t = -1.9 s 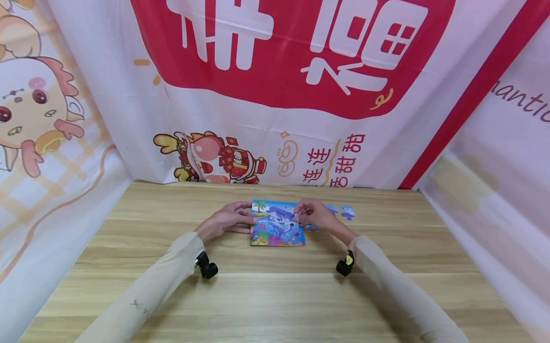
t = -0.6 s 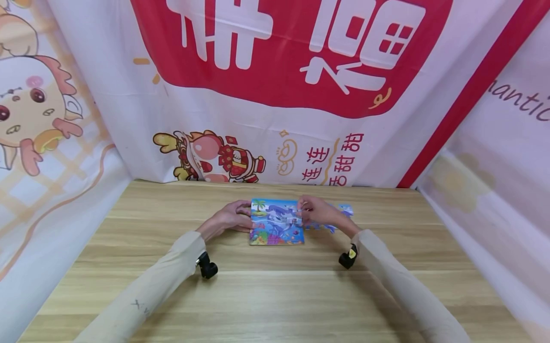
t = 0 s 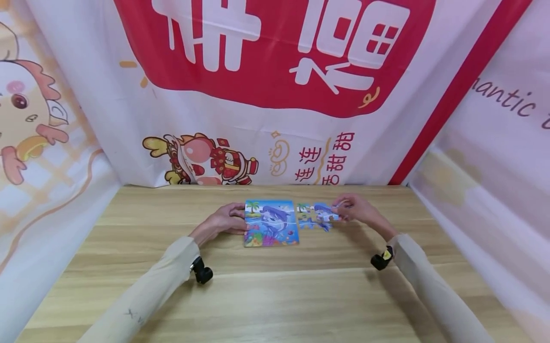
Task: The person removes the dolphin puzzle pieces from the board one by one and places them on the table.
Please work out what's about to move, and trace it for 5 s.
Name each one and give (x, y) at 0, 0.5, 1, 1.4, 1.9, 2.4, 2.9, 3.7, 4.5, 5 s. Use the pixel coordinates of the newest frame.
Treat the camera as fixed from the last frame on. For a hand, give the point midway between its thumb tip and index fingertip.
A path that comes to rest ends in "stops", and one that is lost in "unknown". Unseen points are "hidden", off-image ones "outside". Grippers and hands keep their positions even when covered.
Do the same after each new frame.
blue puzzle piece with dolphin part: (331, 213) (345, 221) stops
corner puzzle piece with green and yellow coral: (253, 239) (253, 239) (253, 239) (253, 239) (253, 239) (253, 239) (251, 239) (253, 237) (256, 233) (284, 232)
right hand: (330, 208) (344, 215) (343, 217) (345, 218) (328, 209) (275, 224) (252, 231) (253, 231) (257, 223) (281, 221)

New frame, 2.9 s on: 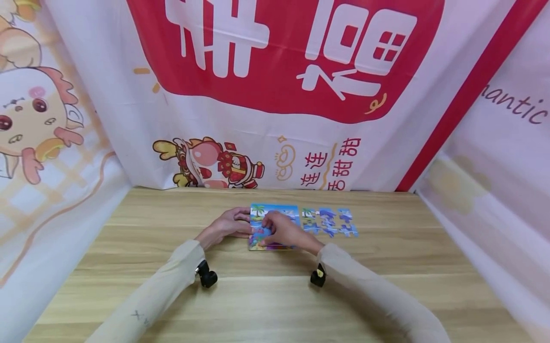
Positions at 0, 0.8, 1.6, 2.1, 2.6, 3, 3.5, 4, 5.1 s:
corner puzzle piece with green and yellow coral: (256, 242) (258, 240) (261, 236) (288, 236) (314, 239) (316, 245) (314, 245) (314, 246) hidden
right hand: (257, 234) (258, 234) (262, 227) (286, 225) (313, 232) (314, 238) (312, 239) (314, 238) (273, 236)

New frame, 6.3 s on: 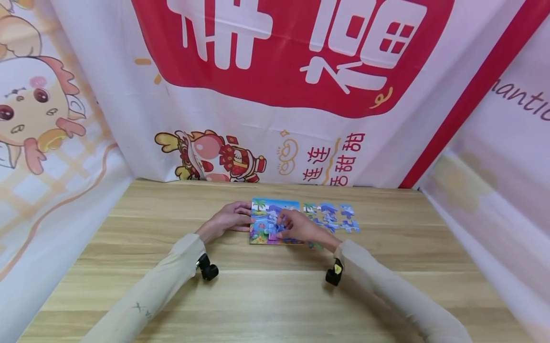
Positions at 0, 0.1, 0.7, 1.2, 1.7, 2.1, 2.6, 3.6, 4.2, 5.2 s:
edge puzzle piece with pink coral: (276, 232) (276, 230) (277, 232) (293, 230) (324, 233) (339, 240) (337, 242) stops
right hand: (274, 230) (275, 229) (278, 226) (294, 222) (325, 228) (338, 233) (338, 237) (313, 223) (287, 228) (287, 227)

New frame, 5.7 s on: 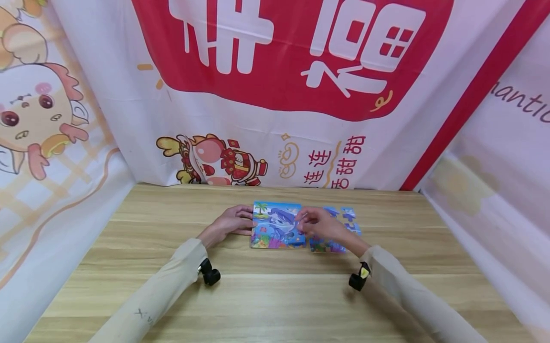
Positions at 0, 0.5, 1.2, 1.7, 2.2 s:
blue corner puzzle piece with red fish: (297, 234) (328, 232) (357, 247) stops
right hand: (294, 224) (324, 223) (353, 238) (356, 235) (358, 242)

